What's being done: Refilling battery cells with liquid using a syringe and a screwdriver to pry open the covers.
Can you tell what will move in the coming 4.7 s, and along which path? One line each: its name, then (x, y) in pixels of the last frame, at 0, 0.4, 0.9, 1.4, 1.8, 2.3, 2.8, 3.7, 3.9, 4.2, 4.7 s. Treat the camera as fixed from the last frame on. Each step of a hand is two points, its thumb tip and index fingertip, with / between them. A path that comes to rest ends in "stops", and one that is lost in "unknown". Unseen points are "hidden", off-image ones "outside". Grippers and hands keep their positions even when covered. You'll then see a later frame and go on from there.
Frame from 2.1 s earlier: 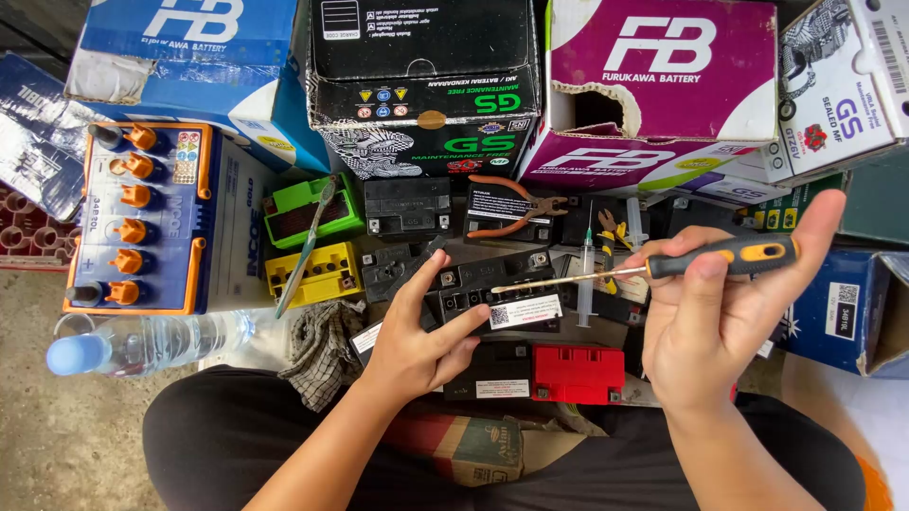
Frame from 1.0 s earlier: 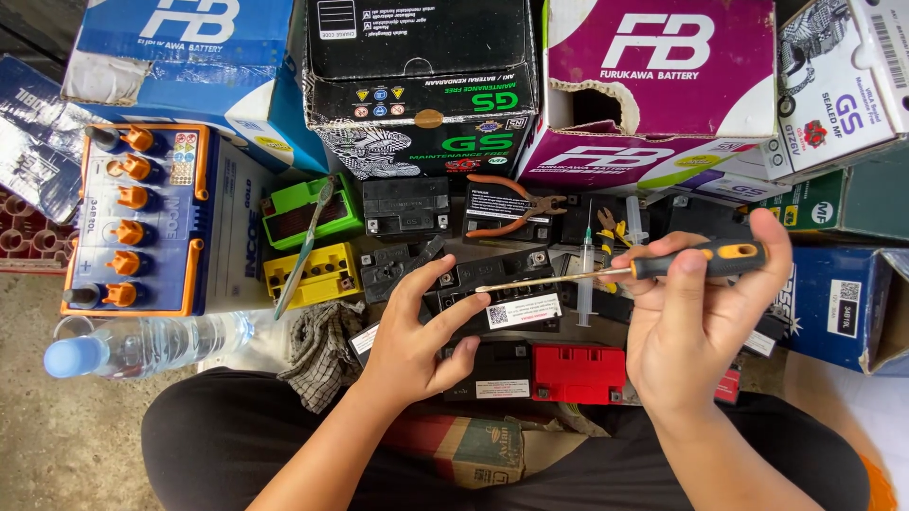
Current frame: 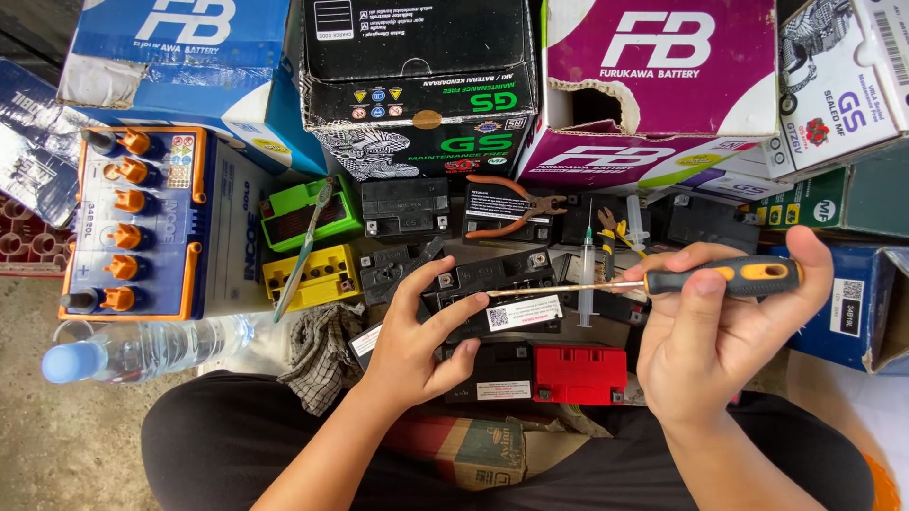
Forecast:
screwdriver with black and orange handle: (653, 284) (660, 288) (653, 289) (634, 262) (629, 262) (605, 275) (612, 267) (769, 300) (732, 306) (717, 302) (728, 295)
left hand: (474, 343)/(482, 298) (473, 343)/(480, 299) (474, 345)/(479, 301) (473, 343)/(481, 300) (482, 349)/(480, 305) (463, 327)/(467, 319) (462, 329)/(466, 315) (510, 382)/(511, 373) (558, 427)/(574, 413) (623, 411)/(615, 343) (637, 364)/(582, 361)
right hand: (704, 273)/(792, 233) (713, 282)/(812, 242) (704, 280)/(793, 240) (685, 242)/(733, 202) (677, 243)/(714, 206) (657, 260)/(691, 219) (663, 252)/(702, 216) (763, 301)/(866, 276) (709, 316)/(763, 283) (699, 325)/(722, 287) (702, 315)/(727, 285)

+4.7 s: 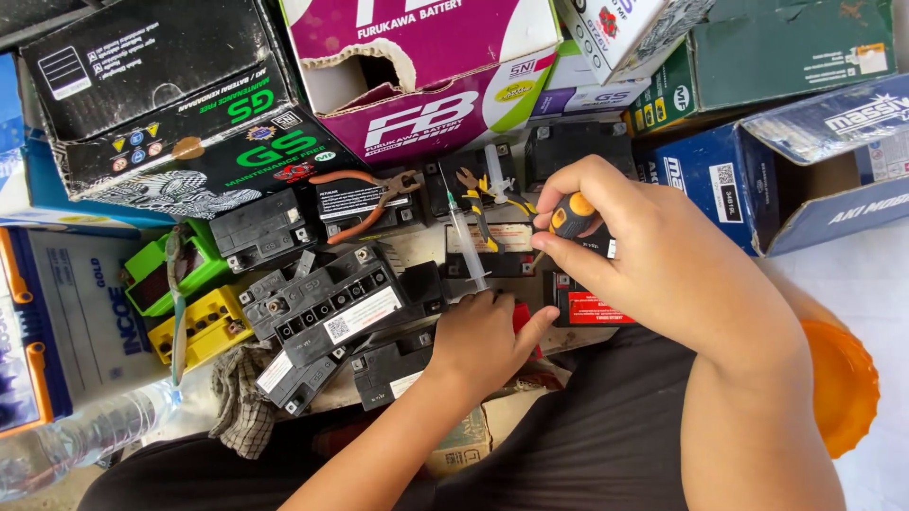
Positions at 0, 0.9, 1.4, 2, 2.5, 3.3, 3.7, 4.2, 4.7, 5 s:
screwdriver with black and orange handle: (561, 224) (557, 223) (555, 223) (556, 221) (559, 220) (563, 219) (565, 220) (578, 215) (571, 213) (568, 206)
left hand: (550, 313)/(505, 325) (538, 293)/(505, 339) (545, 296)/(505, 334) (548, 296)/(504, 328) (552, 295)/(507, 326) (555, 298)/(509, 328) (557, 303)/(514, 327) (575, 338)/(540, 309) (513, 408)/(511, 348) (357, 480)/(413, 392)
right hand: (546, 252)/(555, 213) (535, 248)/(542, 201) (533, 247)/(537, 197) (531, 247)/(537, 197) (534, 246)/(541, 198) (540, 247)/(544, 193) (537, 245)/(544, 196) (564, 238)/(568, 182) (560, 230)/(569, 175) (563, 210)/(588, 154)

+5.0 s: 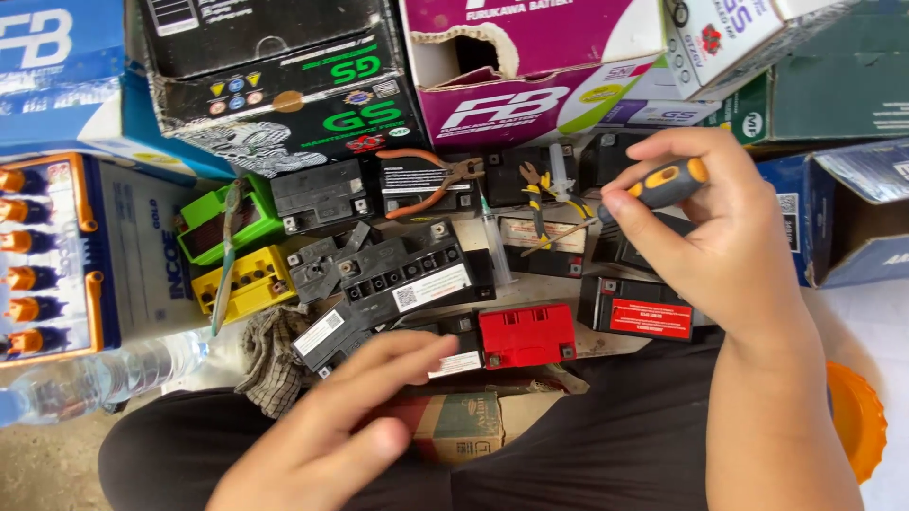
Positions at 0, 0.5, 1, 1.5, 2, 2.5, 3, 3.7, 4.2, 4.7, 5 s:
screwdriver with black and orange handle: (619, 203) (588, 212) (582, 213) (587, 212) (636, 190) (564, 206) (550, 240) (560, 230) (578, 209) (581, 237) (573, 208)
black battery with open cells and QR label: (405, 277) (405, 277) (405, 277) (405, 277) (405, 277) (405, 273) (417, 281) (419, 283) stops
left hand: (403, 427)/(455, 359) (276, 301)/(286, 278) (289, 292)/(301, 278) (279, 278)/(296, 263) (330, 315)/(310, 260) (421, 322)/(383, 228) (430, 335)/(394, 237) (435, 338)/(413, 278) (434, 340)/(421, 286) stops
right hand: (613, 207)/(646, 155) (600, 203)/(631, 153) (606, 204)/(632, 151) (608, 198)/(640, 148) (709, 159)/(700, 147) (606, 178)/(679, 101) (589, 218)/(669, 143) (602, 204)/(671, 137) (613, 175)/(666, 114) (626, 210)/(696, 155) (608, 175)/(653, 116)

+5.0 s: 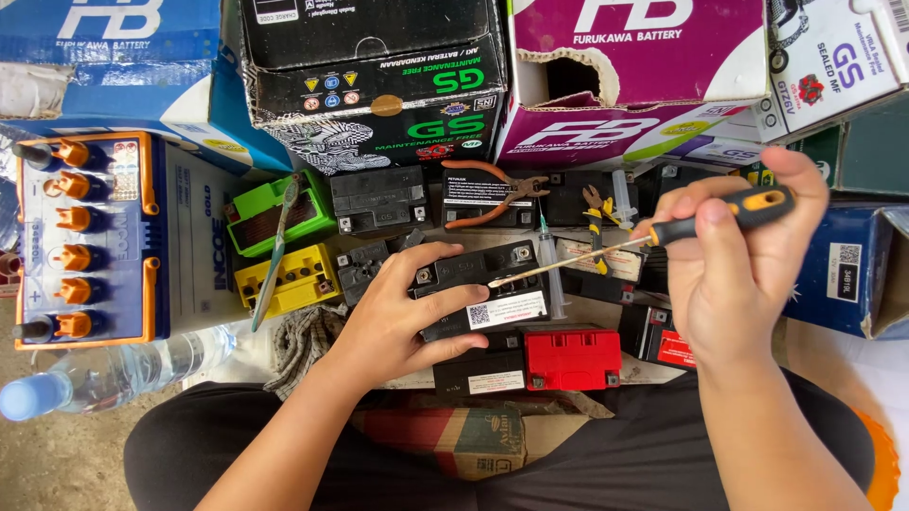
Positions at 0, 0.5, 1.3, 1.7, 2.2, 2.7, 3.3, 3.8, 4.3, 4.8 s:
screwdriver with black and orange handle: (658, 236) (643, 226) (636, 227) (631, 226) (608, 242) (607, 246) (623, 235) stops
left hand: (483, 344)/(483, 291) (487, 343)/(483, 287) (486, 342)/(480, 288) (484, 349)/(477, 292) (464, 319)/(453, 307) (455, 314)/(446, 311) (346, 273)/(358, 225) (348, 278)/(363, 230) stops
right hand: (703, 208)/(767, 157) (687, 198)/(735, 148) (679, 195)/(718, 150) (673, 198)/(705, 154) (656, 214)/(682, 175) (655, 226)/(682, 188) (676, 209)/(709, 174) stops

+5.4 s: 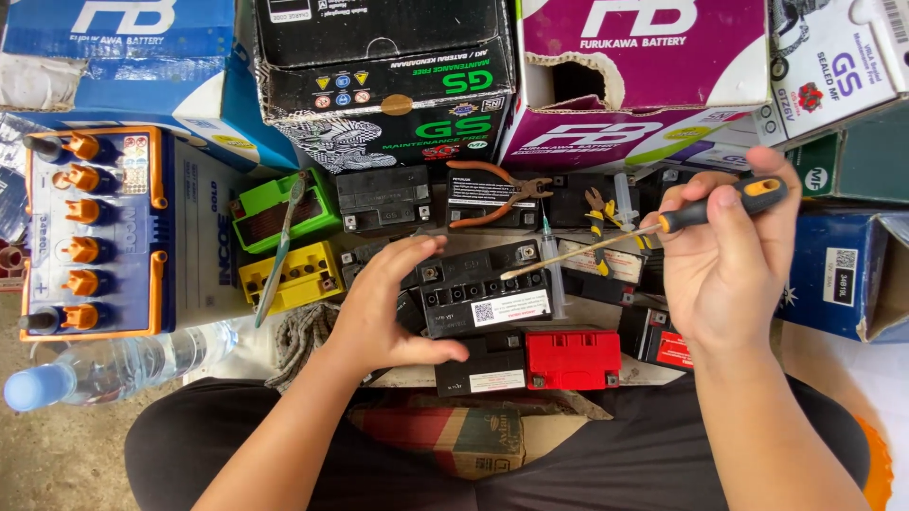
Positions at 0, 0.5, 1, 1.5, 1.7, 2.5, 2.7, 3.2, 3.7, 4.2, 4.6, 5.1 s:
screwdriver with black and orange handle: (660, 224) (677, 247) (652, 306) (646, 319) (662, 287) (689, 228) (691, 238) (686, 231) (686, 215) (678, 210) stops
left hand: (469, 354)/(433, 245) (471, 345)/(449, 255) (470, 342)/(448, 255) (476, 340)/(453, 253) (475, 337)/(453, 253) (476, 338)/(455, 253) (476, 337)/(456, 252) (478, 334)/(478, 281) (485, 335)/(505, 298) (506, 335)/(514, 292) stops
right hand: (719, 198)/(760, 150) (723, 226)/(838, 107) (671, 319)/(876, 211) (666, 347)/(831, 257) (689, 290)/(808, 196) (739, 197)/(820, 122) (740, 210)/(824, 134) (735, 198)/(821, 127) (738, 176)/(807, 105) (730, 172)/(773, 114) (726, 170)/(761, 114) (730, 165)/(764, 115)

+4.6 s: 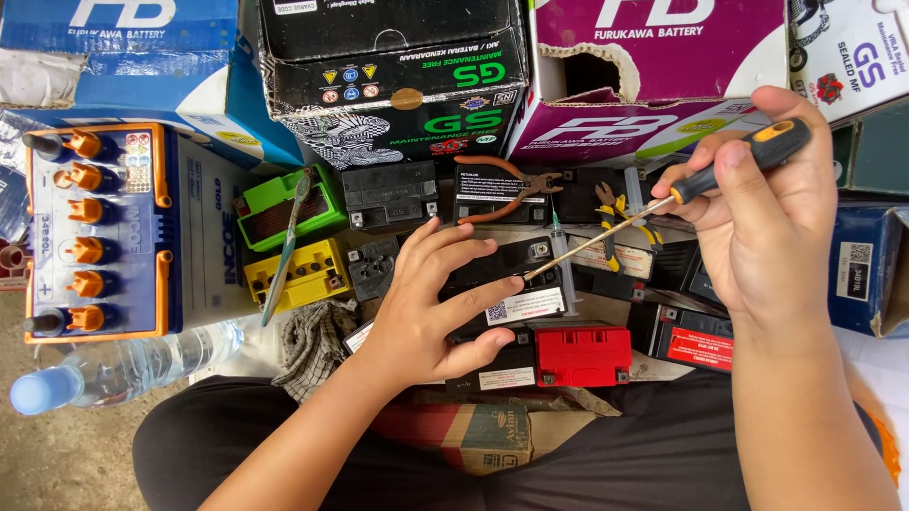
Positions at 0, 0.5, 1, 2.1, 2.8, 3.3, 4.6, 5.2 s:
screwdriver with black and orange handle: (677, 193) (680, 190) (647, 206) (625, 213) (630, 209) (629, 206) (746, 212) (720, 273)
black battery with open cells and QR label: (496, 285) (498, 284) (501, 279) (511, 274) (511, 274) (511, 274) (511, 274) (499, 277)
left hand: (515, 333)/(516, 284) (514, 328)/(518, 281) (487, 300)/(480, 290) (380, 264)/(392, 227) (377, 247)/(392, 210) (376, 247)/(391, 208) (494, 351)/(469, 235) (493, 330)/(466, 240)
right hand: (729, 152)/(764, 94) (733, 147)/(766, 94) (706, 168)/(731, 119) (677, 184)/(708, 137) (684, 179)/(715, 132) (682, 177)/(717, 131) (847, 178)/(829, 172) (772, 273)/(770, 250)

